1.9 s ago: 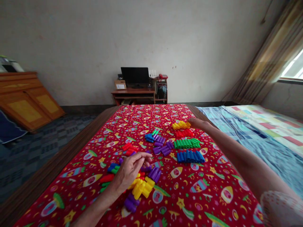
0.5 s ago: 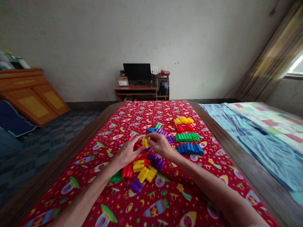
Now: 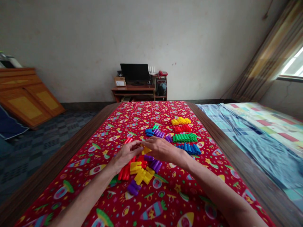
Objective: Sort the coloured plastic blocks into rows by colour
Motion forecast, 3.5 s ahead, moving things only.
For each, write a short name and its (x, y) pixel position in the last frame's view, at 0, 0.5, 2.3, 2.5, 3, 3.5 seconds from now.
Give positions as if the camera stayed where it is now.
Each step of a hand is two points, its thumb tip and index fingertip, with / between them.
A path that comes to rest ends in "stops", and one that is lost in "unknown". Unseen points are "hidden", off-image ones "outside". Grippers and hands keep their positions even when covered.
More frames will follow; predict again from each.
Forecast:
yellow plastic block: (146, 150) (190, 115) (187, 119) stops
red plastic block: hidden (138, 149) (150, 142) (175, 122) (184, 127) hidden
left hand: (145, 148)/(145, 146) (136, 144)/(139, 144) (145, 144)/(144, 145) (143, 146)/(145, 146) (145, 151)/(149, 153) (145, 162)/(148, 156)
right hand: (146, 154)/(141, 149) (191, 117)/(187, 114) (151, 145)/(150, 138) (173, 127)/(171, 123) (182, 129)/(178, 126) (178, 126)/(174, 125)

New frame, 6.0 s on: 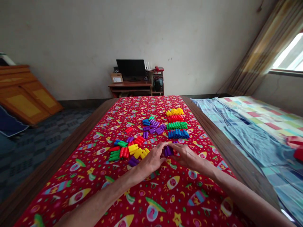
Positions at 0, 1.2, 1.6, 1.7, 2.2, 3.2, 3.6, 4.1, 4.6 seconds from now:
purple plastic block: (168, 151) hidden (174, 144) (174, 144) (174, 144) (174, 144) (174, 144) (174, 144) hidden
purple plastic block: (160, 131) (157, 136) (150, 142) (150, 141) (156, 133) (159, 131) (193, 144) hidden hidden
purple plastic block: (152, 131) hidden hidden hidden hidden hidden (153, 142) (154, 143) (169, 143)
left hand: (164, 158)/(170, 145) (157, 139)/(158, 130) (148, 144)/(155, 133) (148, 144)/(154, 132) (153, 135)/(157, 132) (158, 135)/(159, 137) (155, 142)/(158, 136) (154, 146)/(157, 139) (164, 148)/(167, 135)
right hand: (174, 156)/(166, 145) (164, 141)/(159, 136) (153, 146)/(147, 136) (154, 146)/(148, 136) (157, 136)/(155, 133) (162, 135)/(158, 131) (195, 146)/(188, 143) (184, 142)/(182, 140) (166, 146)/(161, 142)

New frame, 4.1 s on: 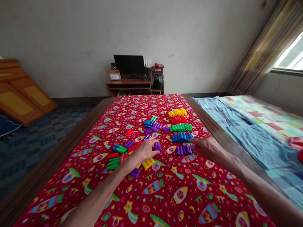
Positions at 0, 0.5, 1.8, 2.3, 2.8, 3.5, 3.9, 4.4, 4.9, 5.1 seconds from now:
purple plastic block: (157, 147) (175, 149) (180, 151) (180, 151) (180, 151) hidden hidden hidden hidden hidden
purple plastic block: (157, 125) (157, 125) (157, 125) (154, 131) (155, 135) (182, 151) (181, 150) (180, 149) hidden hidden
purple plastic block: (155, 129) (155, 129) (155, 129) (149, 137) (151, 140) (152, 144) (158, 143) (171, 146) (184, 150) (185, 150)
left hand: (158, 151)/(160, 143) (169, 154)/(172, 140) (148, 143)/(150, 138) (150, 141)/(150, 135) (149, 141)/(150, 138) (154, 147)/(153, 142) (161, 146)/(161, 136) (176, 154)/(175, 151) (183, 155)/(184, 150) (182, 155)/(185, 152)
right hand: (191, 147)/(188, 144) (173, 153)/(166, 149) (164, 131)/(162, 129) (155, 133)/(151, 133) (155, 138)/(153, 136) (183, 145)/(178, 148) unknown

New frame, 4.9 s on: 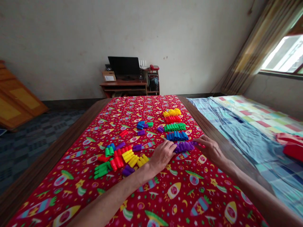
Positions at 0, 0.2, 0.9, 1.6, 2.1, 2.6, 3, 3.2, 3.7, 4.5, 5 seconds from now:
purple plastic block: (160, 129) (160, 129) (160, 129) (157, 130) hidden hidden hidden (200, 146) (200, 146) (200, 146) hidden
purple plastic block: (141, 133) (141, 133) (141, 133) (140, 137) (150, 141) (170, 149) stops
purple plastic block: (137, 148) (137, 148) (137, 148) (137, 148) (137, 148) (137, 148) (137, 148) (138, 149) (141, 150) (149, 160) (198, 143)
left hand: (177, 153)/(178, 148) (176, 153)/(179, 151) (172, 149)/(173, 147) (141, 140)/(144, 138) (154, 143)/(153, 138) (169, 149)/(170, 144) (167, 154)/(171, 144) (157, 142)/(160, 134) (139, 154)/(143, 146) (149, 156)/(150, 149) (148, 155)/(151, 156)
right hand: (196, 145)/(193, 143) (196, 144)/(191, 143) (197, 147)/(190, 143) (160, 132)/(156, 133) (180, 142)/(171, 140) (187, 152)/(178, 148) (183, 150)/(175, 147) (162, 167)/(156, 167) (142, 178)/(143, 178) (149, 166)/(139, 154) (198, 146)/(192, 141)

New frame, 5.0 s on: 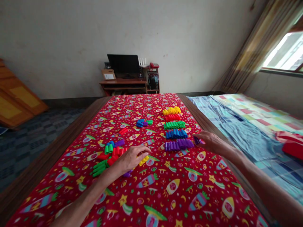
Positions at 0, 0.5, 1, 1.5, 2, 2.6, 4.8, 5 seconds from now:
yellow plastic block: (144, 160) (144, 159) (143, 158) (143, 157) (148, 152) (173, 113) hidden hidden
yellow plastic block: hidden hidden hidden hidden hidden (135, 162) (125, 166) (125, 164)
left hand: (147, 153)/(150, 154) (148, 156)/(151, 158) (148, 156)/(151, 158) (145, 159)/(149, 156) (148, 157)/(147, 138) (136, 164)/(139, 154) (128, 155)/(133, 147) (124, 163)/(129, 151)
right hand: (197, 143)/(191, 138) (200, 143)/(195, 137) (199, 142)/(194, 138) (196, 141)/(190, 138) (154, 157)/(148, 153) (174, 117)/(169, 110) (174, 107)/(172, 102) (178, 107)/(176, 103)

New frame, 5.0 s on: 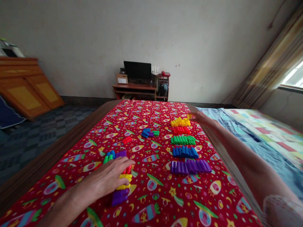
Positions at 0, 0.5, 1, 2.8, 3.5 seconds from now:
yellow plastic block: (125, 182) (127, 181) (134, 170) (187, 116) (185, 120)
left hand: (123, 179)/(131, 164) (124, 184)/(131, 171) (131, 172)/(139, 167) (149, 165)/(151, 168) (140, 159)/(145, 160)
right hand: (190, 119)/(187, 115) (186, 121)/(181, 119) (181, 119)/(177, 118) (187, 118)/(183, 114) (183, 116)/(179, 115)

